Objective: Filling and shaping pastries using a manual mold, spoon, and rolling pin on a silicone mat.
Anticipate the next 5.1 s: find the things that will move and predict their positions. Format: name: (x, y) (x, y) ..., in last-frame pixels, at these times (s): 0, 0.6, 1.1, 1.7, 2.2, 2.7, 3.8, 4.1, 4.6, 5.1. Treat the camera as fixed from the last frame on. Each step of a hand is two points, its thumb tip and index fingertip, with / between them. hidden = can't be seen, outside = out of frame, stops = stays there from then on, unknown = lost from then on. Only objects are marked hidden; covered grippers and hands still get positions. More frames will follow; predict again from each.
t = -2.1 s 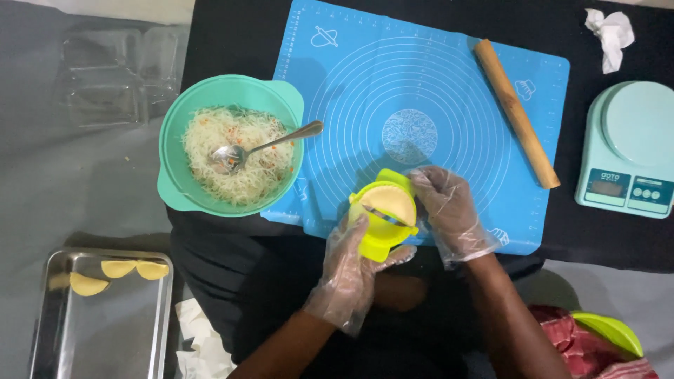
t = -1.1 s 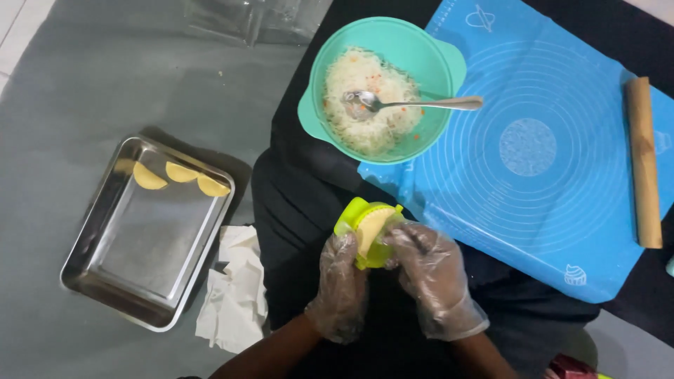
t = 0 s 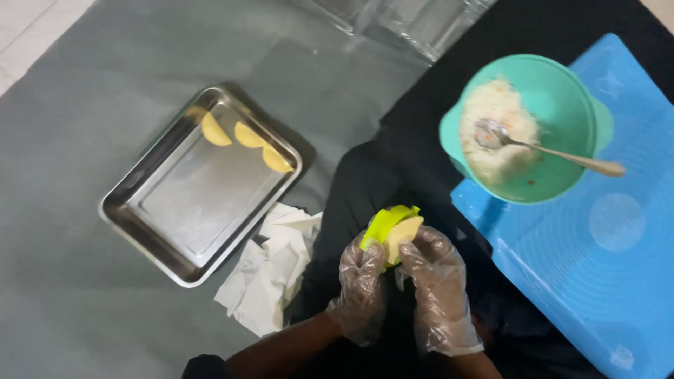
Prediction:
lime green pastry mold: (385, 232) (283, 234) (267, 233) (300, 246) (306, 248) (293, 243) (289, 250) (356, 279) (591, 347) outside
yellow half-moon pastry: (401, 237) (318, 196) (244, 170) (235, 157) (237, 155) (244, 159) stops
left hand: (375, 243)/(387, 228) (255, 226)/(279, 214) (238, 216)/(255, 204) (263, 267)/(274, 254) (277, 253)/(286, 248) (270, 246)/(279, 242) (271, 237)/(290, 224) (357, 273)/(373, 256) (566, 356)/(634, 340) (617, 122)/(584, 52)
right hand: (400, 246)/(408, 230) (323, 199)/(330, 179) (243, 164)/(248, 161) (230, 159)/(240, 153) (235, 161)/(244, 151) (268, 179)/(255, 156) (407, 285)/(402, 263) (433, 324)/(418, 279) (627, 339)/(577, 304) (660, 164)/outside

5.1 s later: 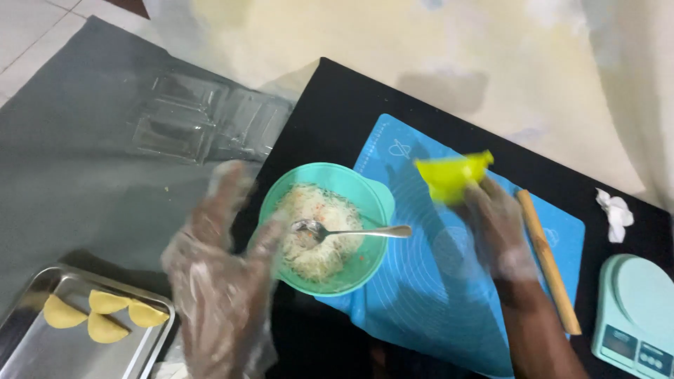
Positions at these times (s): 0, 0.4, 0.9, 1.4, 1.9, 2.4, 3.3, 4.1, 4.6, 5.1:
lime green pastry mold: (454, 176) (348, 116) stops
mint green plastic bowl: (324, 228) (323, 229) (360, 235) (443, 263) stops
metal spoon: (348, 233) (348, 233) (374, 241) (486, 264) (443, 278) (467, 269) (467, 277) (460, 291) (469, 265) (439, 288)
shredded white filling: (318, 232) (313, 229) (349, 235) (429, 260) (428, 259) (425, 259) (430, 264) (430, 261) stops
left hand: (312, 239)/(281, 184) (272, 213)/(269, 187) (317, 230)/(318, 194) (409, 254)/(413, 210) (400, 240)/(411, 204) (393, 242)/(408, 205) (393, 242)/(415, 199) (398, 242)/(415, 201) (405, 237)/(418, 201) (402, 235)/(417, 199)
right hand: (448, 200)/(454, 190) (369, 115)/(368, 118) (430, 243)/(431, 212) (507, 288)/(516, 286) (471, 296)/(469, 304) (503, 292)/(485, 274) (514, 294)/(493, 291) (460, 297)/(466, 302) (505, 289)/(488, 285) (479, 294)/(467, 288)

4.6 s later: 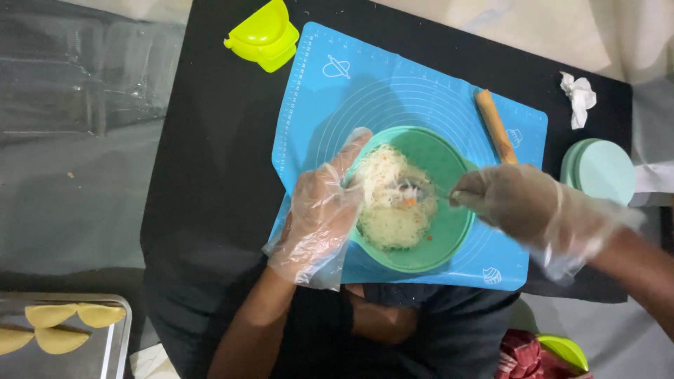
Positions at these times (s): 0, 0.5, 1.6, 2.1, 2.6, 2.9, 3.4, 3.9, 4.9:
metal spoon: (434, 194) (406, 223) (417, 235) (426, 224) (454, 185) (419, 216) (432, 230) (393, 198) (421, 173)
right hand: (473, 211)/(456, 210) (447, 221)/(435, 217) (461, 243)/(449, 244) (460, 234)/(444, 239) (501, 210)/(518, 218) (458, 237)/(435, 216) (452, 231)/(430, 225) (433, 225)/(422, 201) (476, 170)/(457, 168)

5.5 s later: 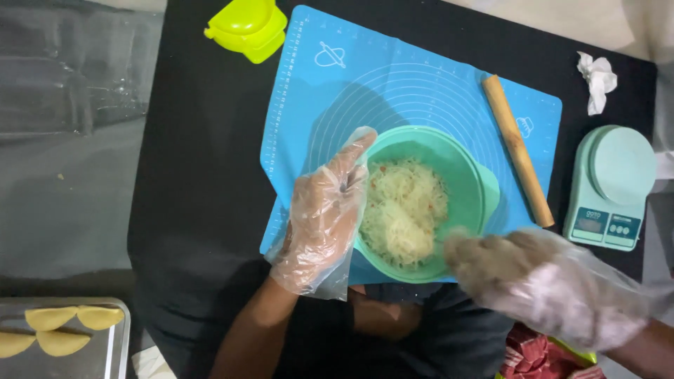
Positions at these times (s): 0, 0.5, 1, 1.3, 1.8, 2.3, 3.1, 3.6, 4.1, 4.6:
mint green plastic bowl: (416, 204) (417, 212) (415, 212) (418, 214) stops
metal spoon: (442, 190) (460, 211) (425, 219) (420, 221) (410, 223) (417, 218) (436, 221) (450, 223) (453, 198) (414, 243)
left hand: (357, 172)/(367, 133) (363, 177)/(373, 134) (359, 184)/(376, 135) (365, 182)/(380, 136) (366, 184)/(378, 140) (376, 183)/(391, 147) (365, 181)/(377, 137) (363, 174)/(356, 143) (368, 182)/(377, 142) (369, 174)/(381, 141)
right hand: (475, 237)/(461, 236) (520, 236)/(516, 231) (465, 219)/(470, 217) (469, 238)/(450, 242) (486, 209)/(453, 204) (440, 233)/(432, 231) (465, 237)/(472, 251) (481, 241)/(468, 245) (490, 224)/(480, 227) (461, 256)/(457, 265)

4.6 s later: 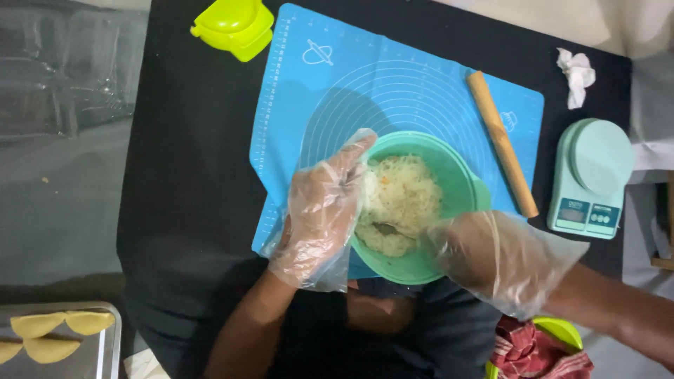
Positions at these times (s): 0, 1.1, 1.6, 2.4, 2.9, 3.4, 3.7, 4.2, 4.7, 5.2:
mint green plastic bowl: (409, 207) (416, 208) (419, 204) (421, 204) (421, 201) (422, 197) (424, 202) (412, 210) stops
metal spoon: (405, 235) (418, 242) (447, 236) (426, 245) (419, 250) (420, 247) (436, 244) (450, 235) (424, 238) (432, 231)
shredded white filling: (398, 204) (405, 203) (408, 200) (408, 199) (408, 197) (408, 193) (411, 198) (399, 206) stops
left hand: (361, 166)/(371, 134) (360, 175)/(374, 140) (352, 174)/(378, 143) (358, 174)/(377, 140) (355, 178)/(377, 142) (354, 168)/(375, 143) (354, 174)/(379, 142) (351, 174)/(358, 147) (349, 174)/(362, 139) (345, 174)/(364, 144)
right hand: (452, 247)/(448, 255) (462, 245)/(454, 243) (486, 256)/(469, 240) (468, 255)/(459, 245) (477, 277)/(455, 258) (463, 246)/(461, 234) (471, 264)/(457, 251) (510, 253)/(486, 226) (468, 240)/(452, 228) (462, 235)/(452, 234)

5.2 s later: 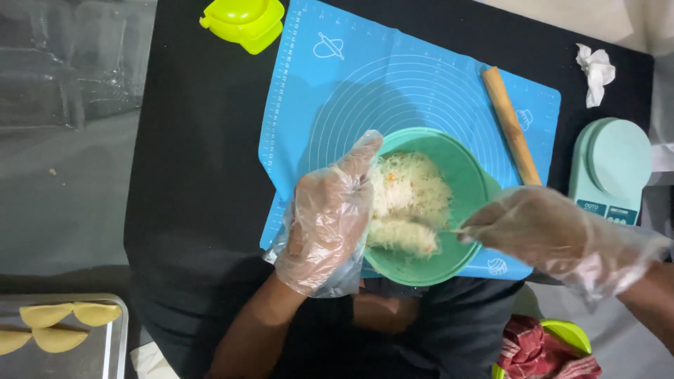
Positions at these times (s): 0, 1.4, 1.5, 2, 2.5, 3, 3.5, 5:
mint green plastic bowl: (421, 206) (425, 206) (424, 207) (424, 206) (424, 206) (426, 202) (426, 192) (432, 187)
metal spoon: (442, 231) (412, 236) (414, 236) (416, 245) (457, 221) (399, 206) (392, 205) (399, 233)
shredded white filling: (408, 202) (411, 199) (410, 200) (411, 201) (409, 202) (410, 196) (413, 189) (419, 185)
left hand: (355, 171)/(375, 140) (365, 170)/(373, 139) (366, 169)/(372, 140) (365, 168)/(377, 139) (366, 173)/(375, 138) (362, 173)/(371, 135) (350, 174)/(363, 127) (363, 184)/(371, 134)
right hand: (473, 235)/(464, 234) (457, 245)/(438, 237) (452, 252)/(451, 251) (437, 254)/(428, 251) (492, 260)/(479, 236) (439, 249)/(429, 210) (417, 284)/(414, 260) (414, 255)/(393, 239)

